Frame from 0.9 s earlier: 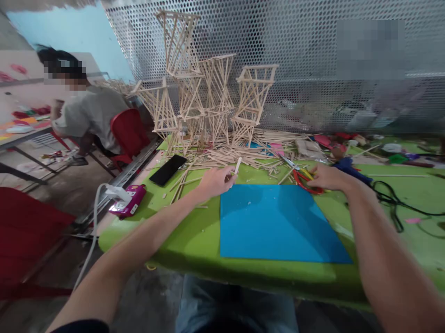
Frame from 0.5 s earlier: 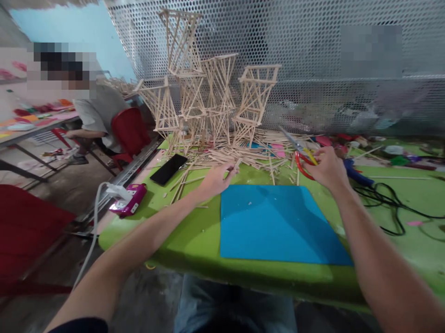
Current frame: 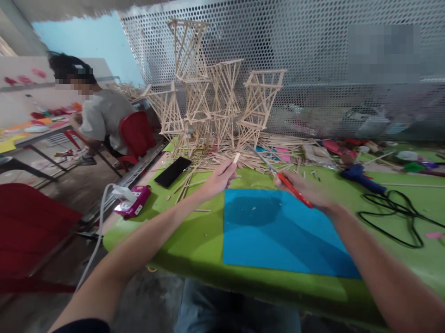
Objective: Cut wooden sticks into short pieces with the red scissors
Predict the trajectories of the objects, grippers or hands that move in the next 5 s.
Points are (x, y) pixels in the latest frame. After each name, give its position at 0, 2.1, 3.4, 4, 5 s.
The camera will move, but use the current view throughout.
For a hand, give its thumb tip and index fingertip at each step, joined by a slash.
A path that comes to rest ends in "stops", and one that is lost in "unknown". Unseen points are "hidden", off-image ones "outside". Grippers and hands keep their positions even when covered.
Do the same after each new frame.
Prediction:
red and yellow handled scissors: (281, 177) (267, 190) (267, 180) (276, 176) hidden
small bunch of wooden sticks: (234, 163) (237, 175) hidden (236, 153) (239, 173)
left hand: (237, 164)/(240, 171) (246, 172)/(247, 182) unknown
right hand: (272, 185)/(279, 185) (264, 193)/(271, 203) (257, 185)/(272, 190) (264, 181)/(271, 183) unknown

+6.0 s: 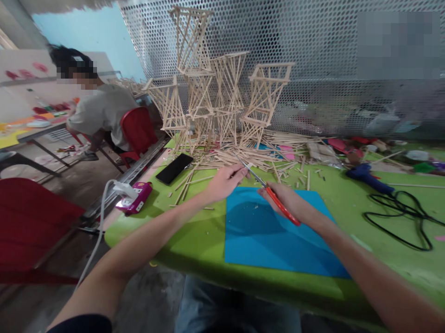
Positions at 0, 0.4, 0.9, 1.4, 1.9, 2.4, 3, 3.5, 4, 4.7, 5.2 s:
red and yellow handled scissors: hidden (268, 189) (265, 188) (269, 183) (274, 176) (271, 178) (269, 179) (285, 169) (287, 169) (289, 166) (296, 165)
small bunch of wooden sticks: (241, 171) (241, 174) (239, 170) (236, 169) (225, 161) hidden hidden (252, 172) (252, 186) (255, 179) (254, 176)
left hand: (249, 170)/(248, 180) (251, 172)/(249, 183) (252, 169)/(247, 180) (247, 166)/(242, 180) (234, 153)/(234, 165) (232, 169)/(230, 170) (231, 173)/(231, 171) (254, 177)/(249, 177) (262, 185)/(252, 186) (259, 178)/(255, 184) (253, 181)/(253, 172)

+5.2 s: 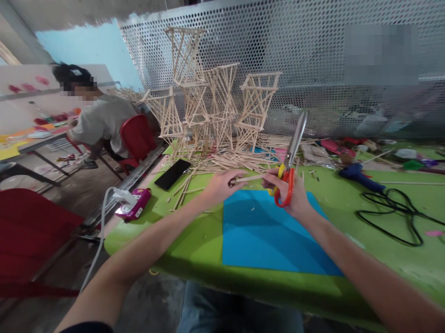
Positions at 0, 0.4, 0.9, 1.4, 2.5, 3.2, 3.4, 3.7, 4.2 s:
red and yellow handled scissors: (288, 167) (299, 166) (301, 168) (296, 164) (267, 187) (269, 192) (268, 191) (272, 197) (279, 207)
small bunch of wooden sticks: (250, 179) (247, 176) (247, 173) (251, 180) (236, 176) (241, 180) (240, 179) (242, 184) (245, 186)
left hand: (248, 184)/(248, 175) (245, 181)/(245, 176) (242, 177)/(244, 174) (246, 182)/(247, 181) (246, 171)/(246, 181) (249, 176)/(250, 187) (248, 175)/(248, 186) (251, 179)/(250, 191) (254, 179)/(252, 195)
right hand: (263, 174)/(266, 174) (266, 173)/(269, 174) (268, 170)/(271, 173) (260, 178)/(267, 176) (257, 195)/(266, 193) (259, 199)/(270, 205) (257, 197)/(273, 206) (262, 206)/(279, 211) (266, 213)/(282, 219)

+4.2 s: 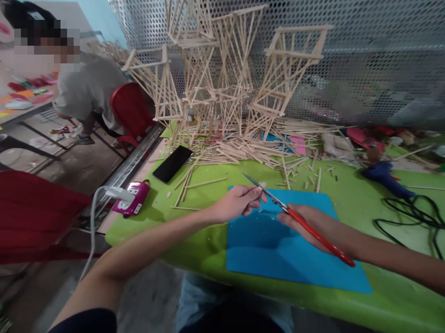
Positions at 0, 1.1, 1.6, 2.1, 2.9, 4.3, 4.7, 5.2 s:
red and yellow handled scissors: (290, 212) (291, 221) (291, 220) (290, 212) (285, 201) (286, 195) (283, 197) (293, 190)
small bunch of wooden sticks: (256, 191) (260, 197) (261, 198) (255, 193) (258, 195) (249, 183) (248, 183) (259, 190)
left hand: (270, 187)/(264, 202) (274, 195)/(265, 210) (275, 196)/(265, 210) (267, 188)/(261, 202) (255, 198)/(256, 201) (251, 177)/(257, 182) (250, 175)/(253, 183) (263, 190)/(256, 204)
right hand: (275, 218)/(291, 225) (274, 229)/(290, 238) (273, 227)/(285, 234) (267, 213)/(287, 229) (260, 198)/(272, 196) (259, 199)/(272, 201) (256, 202)/(269, 202) (266, 195)/(276, 194)

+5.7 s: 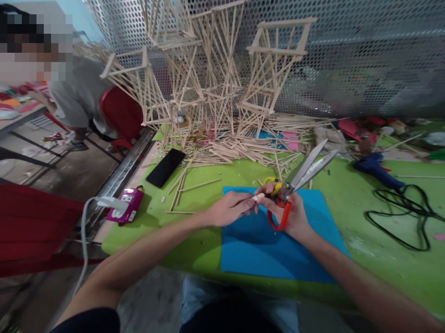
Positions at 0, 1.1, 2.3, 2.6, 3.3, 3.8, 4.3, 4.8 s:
red and yellow handled scissors: (288, 191) (284, 212) (284, 214) (283, 212) (294, 202) (301, 196) (296, 181) (312, 204)
small bunch of wooden sticks: (255, 199) (252, 193) (253, 195) (251, 194) (250, 195) (243, 190) (241, 181) (250, 184)
left hand: (257, 199)/(255, 213) (257, 193)/(256, 203) (261, 195)/(258, 207) (259, 193)/(257, 206) (258, 193)/(256, 205) (250, 185)/(247, 201) (244, 179)/(247, 190) (246, 188)/(247, 189)
right hand: (256, 199)/(267, 195) (276, 219)/(284, 225) (269, 224)/(287, 230) (272, 218)/(288, 226) unknown

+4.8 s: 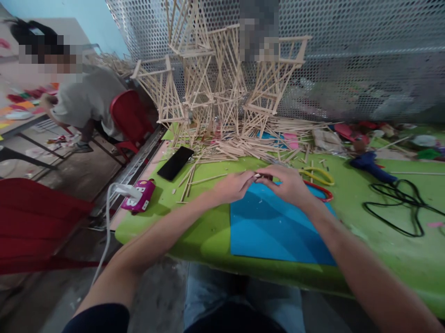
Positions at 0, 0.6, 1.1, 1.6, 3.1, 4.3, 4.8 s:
small bunch of wooden sticks: (257, 176) (258, 174) (260, 168) (259, 171) (259, 161) (252, 166) (252, 169)
left hand: (254, 179)/(254, 182) (254, 178)/(257, 173) (249, 171)/(250, 168) (239, 166)/(242, 163) (230, 154)/(235, 148) (252, 167)/(251, 162) (254, 174)/(255, 165)
right hand: (259, 179)/(254, 173) (266, 175)/(263, 174) (271, 171)/(267, 166) (265, 173)/(262, 171) (265, 165)/(263, 165) (253, 172)/(256, 173) (253, 177)/(255, 179)

